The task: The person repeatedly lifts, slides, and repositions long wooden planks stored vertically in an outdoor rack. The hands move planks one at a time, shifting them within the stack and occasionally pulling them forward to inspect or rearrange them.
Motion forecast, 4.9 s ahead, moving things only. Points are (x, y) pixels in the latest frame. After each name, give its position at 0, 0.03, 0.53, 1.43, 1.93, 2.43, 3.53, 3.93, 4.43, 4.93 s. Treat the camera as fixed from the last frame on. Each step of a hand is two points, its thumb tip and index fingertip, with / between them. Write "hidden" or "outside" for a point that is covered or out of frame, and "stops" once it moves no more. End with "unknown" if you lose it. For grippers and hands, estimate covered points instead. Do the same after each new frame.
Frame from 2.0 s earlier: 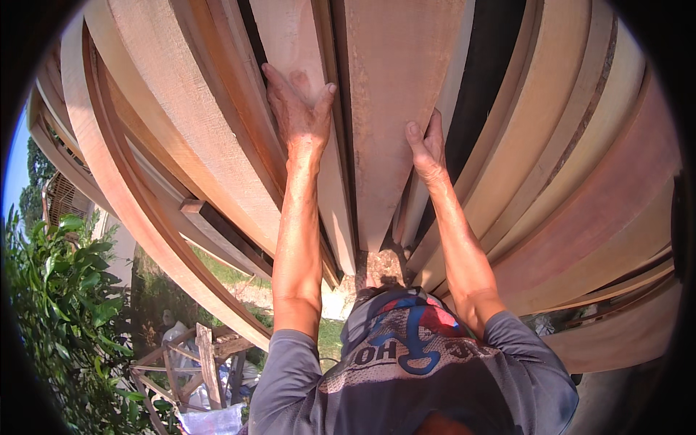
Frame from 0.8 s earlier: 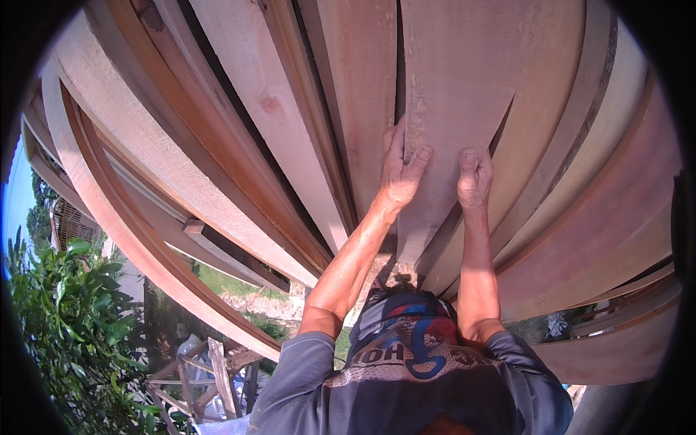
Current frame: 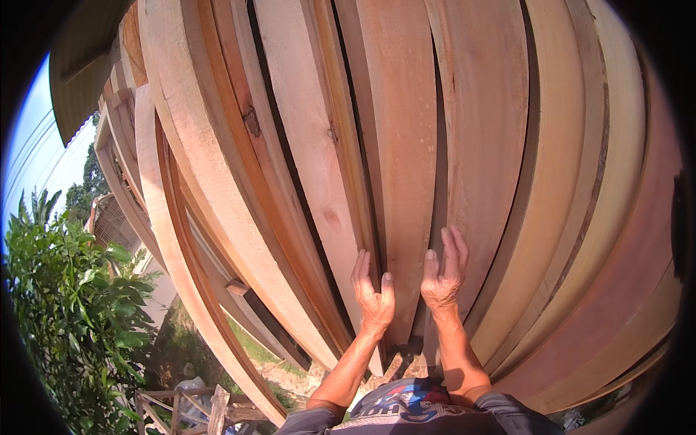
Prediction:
pale pink plank with knot: (310, 152) (310, 152) (330, 131) (487, 126) (477, 160) (490, 231) (473, 259) (469, 267) (478, 249) (487, 234)
pale beige plank: hidden hidden hidden (314, 134) (314, 134) (344, 218) (373, 252) (380, 248) (389, 241) (395, 245)
left hand: (392, 272)/(369, 250) (381, 272)/(354, 253) (365, 263)/(337, 247) (380, 252)/(335, 230) (367, 252)/(333, 229) (365, 252)/(331, 228) (378, 286)/(323, 255) (376, 279)/(349, 229) (385, 269)/(376, 231) (407, 261)/(382, 218)
right hand: (434, 251)/(450, 228) (418, 251)/(431, 227) (351, 243)/(367, 213) (451, 268)/(457, 244) (463, 268)/(473, 249) (489, 247)/(491, 238) (489, 239)/(493, 230) stops

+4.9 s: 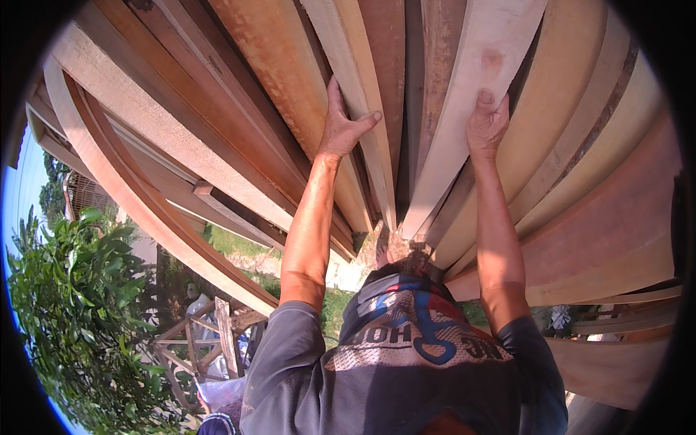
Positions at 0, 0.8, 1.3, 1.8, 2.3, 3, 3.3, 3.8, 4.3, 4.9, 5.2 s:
pale pink plank with knot: (482, 82) (498, 7) outside (490, 28) (493, 35) (485, 67) (485, 74) (499, 6) outside outside hidden
pale beige plank: (353, 87) outside stops
orange mottled plank: (288, 76) (288, 76) outside outside (152, 112) (173, 207) (180, 215) (97, 131) (133, 16) outside hidden
left hand: (379, 115)/(341, 70) (340, 97)/(302, 81) (331, 83)/(259, 78) (342, 115)/(269, 91) (341, 198)/(274, 170) (325, 223)/(283, 205) (326, 226)/(284, 208) (332, 219)/(263, 198) (343, 198)/(265, 175) (361, 210)/(351, 165) (407, 222)/(406, 183)
right hand: (485, 88)/(485, 86) (481, 91)/(482, 90) (478, 93)/(479, 89) (475, 92)/(479, 89) (476, 97)/(480, 94) (484, 93)/(484, 91) (484, 92)/(484, 91) (480, 94)/(480, 91) (438, 85)/(483, 62) (418, 203)/(459, 131) (524, 236)/(560, 151)

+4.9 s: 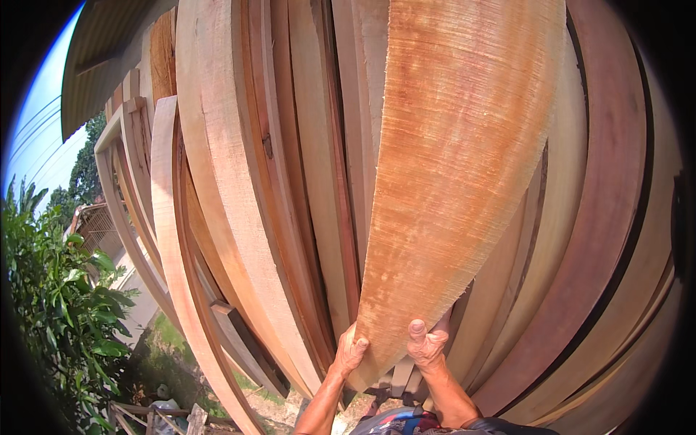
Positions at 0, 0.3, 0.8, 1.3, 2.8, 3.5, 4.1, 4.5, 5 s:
pale pink plank with knot: (429, 143) (430, 128) (430, 128) hidden hidden hidden hidden hidden hidden
orange mottled plank: (451, 174) (501, 189) (459, 220) (452, 177) (457, 171) (445, 205) (439, 209) (438, 238) (447, 233)
narrow yellowish plank: (321, 174) (321, 174) (321, 174) (321, 173) (375, 169) (398, 160) stops
dark reddish plank: (344, 207) (344, 207) (344, 207) (344, 207) (344, 207) (327, 185) (317, 186) (316, 210) (363, 229)
left hand: (369, 341)/(362, 315) (402, 346)/(402, 327) (403, 304)/(400, 291) (348, 230)/(310, 220) (405, 268)/(381, 241) (351, 221)/(314, 201) (324, 237)/(309, 219) (322, 237)/(313, 238) (362, 269)/(340, 245)
right hand: (410, 323)/(437, 284) (469, 322)/(494, 278) (471, 271)/(489, 245) (460, 242)/(477, 226) (463, 243)/(475, 227) (459, 244)/(473, 228) (460, 242)/(474, 225) (460, 239)/(474, 224) (466, 238)/(480, 225)

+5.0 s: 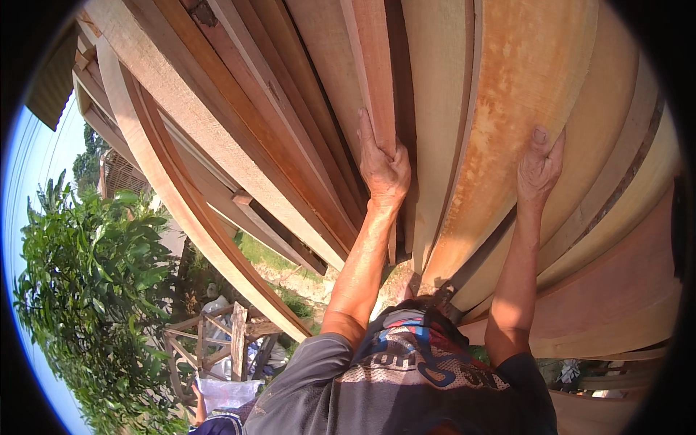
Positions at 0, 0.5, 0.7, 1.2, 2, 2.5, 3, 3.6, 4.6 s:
orange mottled plank: (511, 109) (537, 31) (533, 16) (528, 17) (530, 54) (505, 152) (493, 180) (495, 173) (521, 52)
narrow yellowish plank: (437, 109) (437, 109) (437, 109) (437, 109) (437, 109) (433, 159) (402, 185) (384, 186) (341, 45)
dark reddish plank: (378, 92) (354, 34) (324, 15) (296, 15) (333, 12) stops
left hand: (390, 142)/(357, 112) (380, 132)/(348, 104) (365, 130)/(331, 104) (351, 120)/(318, 95) (413, 91)/(369, 66) (453, 110)/(408, 59) (371, 111)/(377, 83) (361, 113)/(359, 100) (360, 95)/(358, 99)
right hand: (541, 125)/(556, 110) (544, 127)/(556, 112) (542, 126)/(555, 111) (538, 126)/(551, 112) (542, 126)/(552, 108) (544, 120)/(552, 101) (545, 118)/(548, 96) (539, 116)/(547, 97) (534, 118)/(543, 95)

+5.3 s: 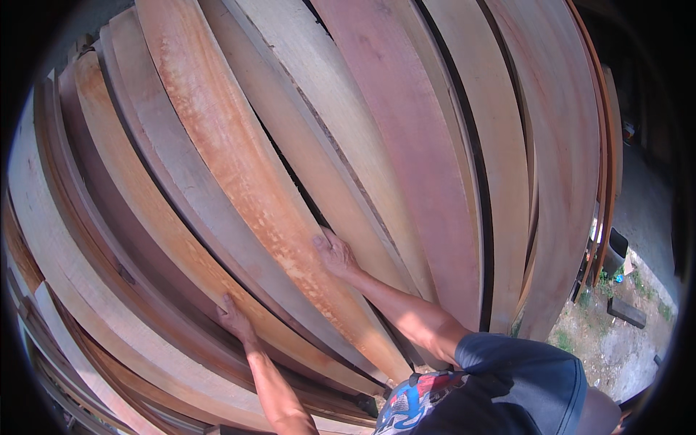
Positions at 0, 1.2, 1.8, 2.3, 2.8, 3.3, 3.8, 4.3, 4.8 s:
orange mottled plank: (250, 185) (207, 224) (236, 196) stops
narrow yellowish plank: (163, 228) (194, 260) (216, 281) (241, 306) (250, 340) (198, 302) stops
left hand: (224, 294)/(225, 292) (235, 287)/(237, 286) (231, 286)/(237, 289) (228, 285)/(232, 287) (232, 283)/(236, 286) (240, 277)/(241, 282) (244, 278)/(239, 284) (242, 281)/(243, 283) (239, 283)/(240, 283)
right hand: (313, 237)/(318, 223) (284, 269)/(288, 247) (408, 382)/(411, 379) (416, 368)/(414, 370) (411, 369)/(408, 370) (414, 362)/(411, 364) (406, 365)/(404, 368) (399, 367)/(399, 371) (407, 369)/(405, 372)

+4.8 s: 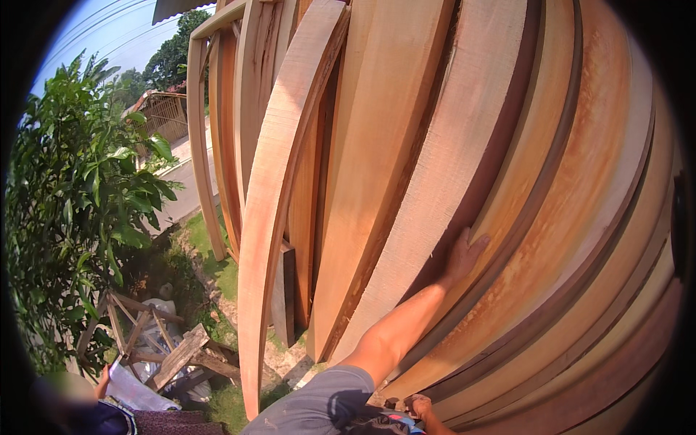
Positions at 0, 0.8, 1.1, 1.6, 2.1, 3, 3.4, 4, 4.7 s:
whitish rough-sawn plank: (446, 163) (446, 163) (446, 163) (446, 163) (446, 163) (448, 171) (426, 220) (482, 332) (559, 377)
left hand: (488, 236)/(478, 231) (493, 258)/(470, 225) (413, 359)/(407, 331) (236, 297)/(226, 288) (256, 305)/(255, 304) (313, 296)/(303, 274) (394, 295)/(385, 261) (422, 372)/(418, 317) (509, 406)/(516, 349)
right hand: (409, 399)/(406, 398) (408, 404)/(404, 402) (400, 388)/(396, 387) (320, 331)/(318, 319) (263, 289)/(276, 282) (404, 260)/(441, 230) (405, 262)/(443, 235) (457, 360)/(487, 316) (546, 390)/(559, 365)

